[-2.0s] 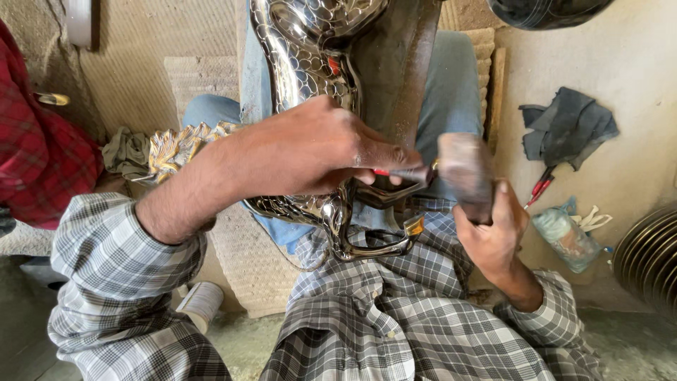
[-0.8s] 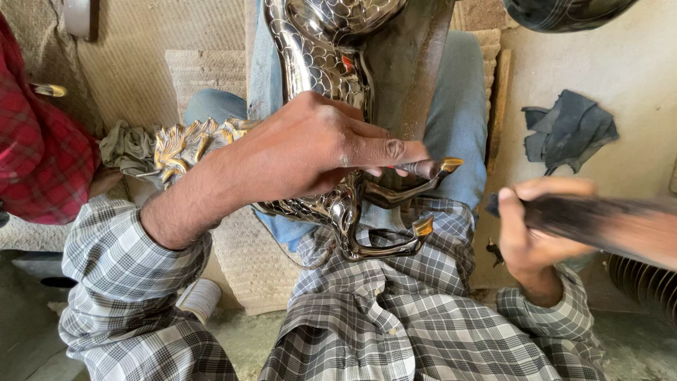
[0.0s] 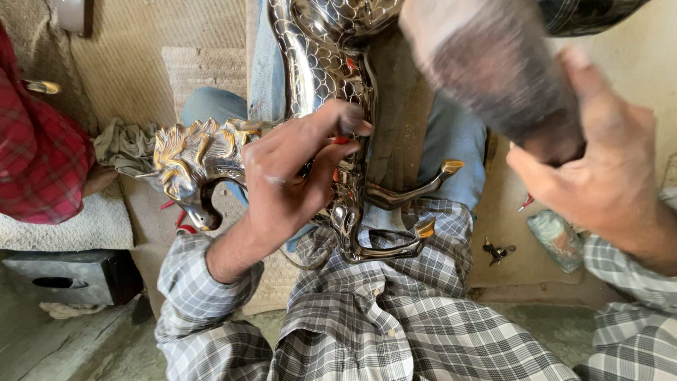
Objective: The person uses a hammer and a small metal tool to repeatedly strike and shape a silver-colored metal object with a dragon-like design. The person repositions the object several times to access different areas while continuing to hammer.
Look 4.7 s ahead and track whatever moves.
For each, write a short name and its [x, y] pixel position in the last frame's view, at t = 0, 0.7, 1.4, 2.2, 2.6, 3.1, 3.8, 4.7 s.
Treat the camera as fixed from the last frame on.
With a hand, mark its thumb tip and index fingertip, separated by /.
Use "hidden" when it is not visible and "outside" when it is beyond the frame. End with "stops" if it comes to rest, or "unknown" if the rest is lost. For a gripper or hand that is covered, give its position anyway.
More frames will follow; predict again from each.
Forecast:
dark wooden mallet stick: [502, 74] [449, 81] [524, 160] [530, 194] [487, 203] [510, 181] [626, 82] [385, 119]
small metal chisel with red tape: [345, 129] [313, 135] [401, 151] [415, 176] [407, 185] [419, 179] [326, 127] [279, 160]
left hand: [346, 136]/[355, 103] [333, 141]/[314, 112] [366, 158]/[414, 129] [386, 169]/[440, 164] [364, 173]/[436, 175] [352, 161]/[427, 160] [336, 144]/[333, 105] [296, 166]/[250, 146]
right hand: [509, 139]/[532, 71] [539, 135]/[515, 58] [500, 188]/[545, 151] [501, 197]/[558, 195] [485, 194]/[525, 205] [496, 179]/[557, 173] [543, 151]/[612, 85] [547, 115]/[440, 106]

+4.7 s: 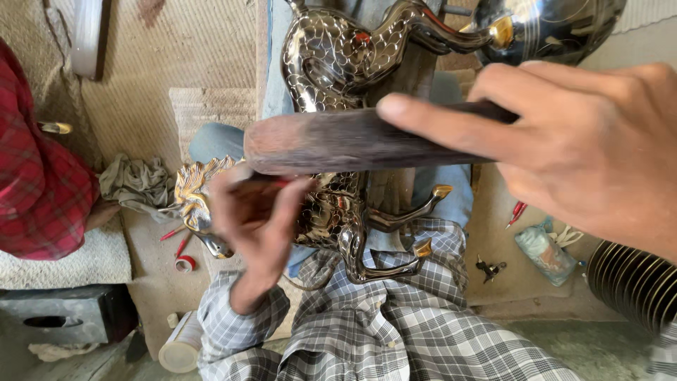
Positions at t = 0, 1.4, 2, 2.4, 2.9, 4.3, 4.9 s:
silver and gold metal horse statue: [333, 101] [390, 160] [401, 189] [393, 201] [366, 178] [355, 197] [346, 187]
small metal chisel with red tape: [277, 180] [297, 237] [343, 275] [328, 280] [293, 268] hidden [228, 169]
left hand: [293, 185]/[252, 167] [314, 234]/[314, 232] [369, 282]/[350, 279] [356, 294]/[339, 286] [317, 262]/[316, 264] [327, 199]/[284, 178] [232, 174]/[231, 158]
right hand: [505, 133]/[414, 126] [516, 188]/[518, 174] [517, 176]/[510, 161] [529, 203]/[519, 199] [483, 160]/[481, 152] [508, 214]/[511, 246] [513, 231]/[478, 208]

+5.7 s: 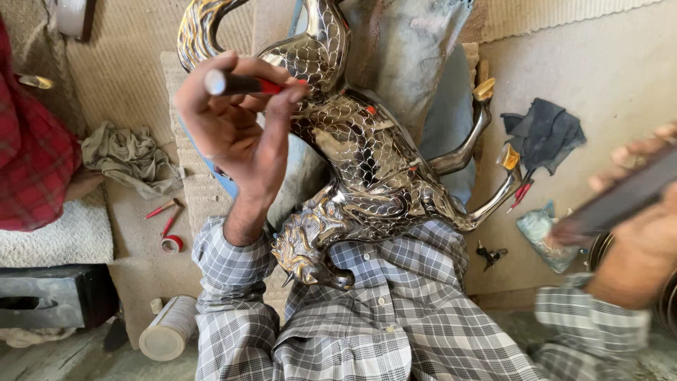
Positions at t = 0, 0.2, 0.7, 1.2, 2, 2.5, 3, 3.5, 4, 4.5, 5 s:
dark wooden mallet stick: [624, 199] [644, 198] [437, 67] [304, 149] [430, 41] [623, 46] [524, 33] [507, 17] [408, 118] [399, 93] [397, 78]
small metal chisel with red tape: [252, 85] [199, 75] [271, 95] [312, 91] [318, 74] [371, 85] [360, 75] [309, 95] hidden hidden hidden
left hand: [281, 85]/[221, 61] [245, 63]/[167, 52] [303, 97]/[241, 89] [307, 110]/[253, 100] [323, 84]/[312, 59] [356, 102]/[377, 66] [338, 88]/[358, 54] [320, 85]/[318, 77] [331, 131]/[304, 120] [312, 127]/[279, 88] [320, 120]/[248, 132]
right hand: [633, 167]/[612, 160] [615, 189]/[623, 197] [522, 139]/[557, 37] [493, 148]/[410, 124] [533, 71]/[500, 12] [552, 86]/[582, 32] [565, 70]/[529, 33] [602, 70]/[574, 23] [514, 99]/[447, 89] [507, 83]/[426, 59] [506, 58]/[417, 21]

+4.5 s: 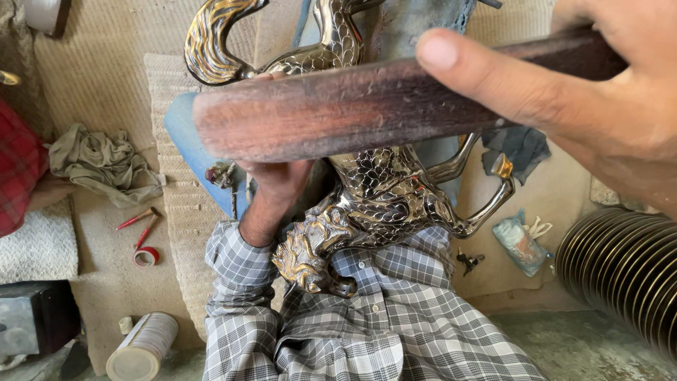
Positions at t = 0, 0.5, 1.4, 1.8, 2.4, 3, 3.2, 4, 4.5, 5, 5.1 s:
dark wooden mallet stick: [397, 104] [396, 89] [490, 62] [477, 109] [469, 107] [408, 106] [405, 100] [356, 133] [383, 125] [392, 104] [390, 72]
small metal chisel with red tape: hidden hidden [357, 88] [340, 109] hidden hidden hidden hidden hidden hidden [229, 116]
left hand: [298, 133]/[265, 92] [304, 126]/[233, 137] [345, 101]/[363, 67] [331, 117]/[353, 88] [317, 120]/[340, 101] [324, 123]/[286, 112] [318, 134]/[267, 131] [306, 142]/[275, 117] [303, 135]/[272, 118] [285, 122]/[246, 108] [284, 114]/[240, 96]
right hand: [497, 97]/[427, 72] [498, 74]/[421, 35] [560, 96]/[570, 47] [550, 107]/[553, 70] [545, 117]/[536, 85] [519, 109]/[514, 64] [510, 109]/[459, 69] [458, 96]/[507, 95] [440, 127]/[507, 128] [505, 106]/[500, 46] [512, 103]/[478, 38]

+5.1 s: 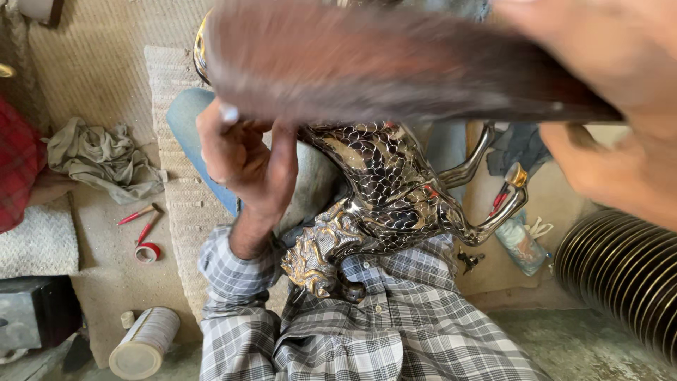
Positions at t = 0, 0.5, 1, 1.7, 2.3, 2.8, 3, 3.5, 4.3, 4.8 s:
dark wooden mallet stick: [402, 69] [496, 75] [437, 81] [360, 103] [353, 150] [379, 87] [393, 75] [408, 69] [371, 113] [382, 107]
small metal chisel with red tape: [233, 114] [339, 101] [310, 106] hidden hidden hidden hidden hidden hidden hidden
left hand: [289, 112]/[245, 94] [327, 104]/[340, 81] [306, 107]/[311, 91] [270, 126]/[204, 125] [261, 147]/[261, 121] [274, 119]/[228, 101] [280, 104]/[256, 89] [295, 113]/[289, 104] [279, 146]/[205, 140] [253, 144]/[186, 149]
right hand: [531, 103]/[499, 34] [513, 141]/[559, 52] [519, 122]/[492, 78] [486, 90]/[391, 63] [444, 141]/[399, 105] [503, 78]/[412, 36] [500, 87]/[436, 48] [508, 78]/[438, 40] [484, 91]/[388, 64] [508, 100]/[468, 57]

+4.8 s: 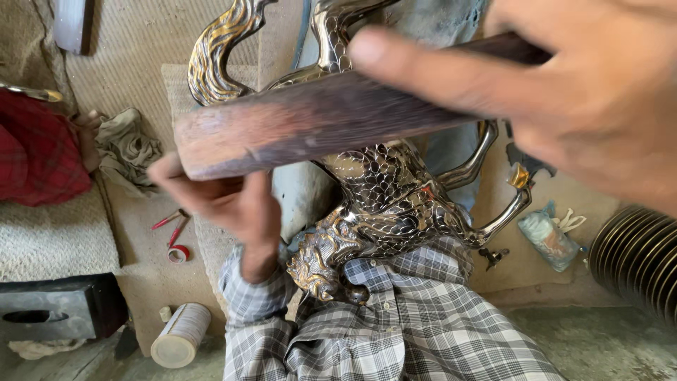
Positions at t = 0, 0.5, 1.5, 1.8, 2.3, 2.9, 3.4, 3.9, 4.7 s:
silver and gold metal horse statue: [372, 175] [372, 175] [372, 175] [372, 175] [372, 175] [367, 185] [365, 190] [368, 198] [335, 205]
dark wooden mallet stick: [354, 111] [503, 126] [492, 135] stops
small metal chisel with red tape: hidden [271, 264] [277, 281] [276, 306] [224, 308] outside [189, 57] [203, 88] [219, 65]
knotted rope: [264, 220] [264, 220] [257, 229] [362, 290] [382, 327] [354, 92] [347, 126] [349, 141] [365, 86]
left hand: [253, 151]/[187, 160] [264, 251]/[266, 234] [293, 282]/[295, 270] [289, 320]/[286, 312] [237, 339]/[229, 331] outside/[174, 5] [179, 70]/[202, 76] [214, 94]/[226, 96] [239, 72]/[209, 78]
right hand: [501, 93]/[444, 53] [484, 156]/[515, 123] [387, 248]/[370, 239] [424, 283]/[418, 274] [449, 318]/[449, 314] [492, 173]/[468, 151] [520, 172]/[472, 187] [509, 175]/[465, 185] [462, 75]/[468, 61]

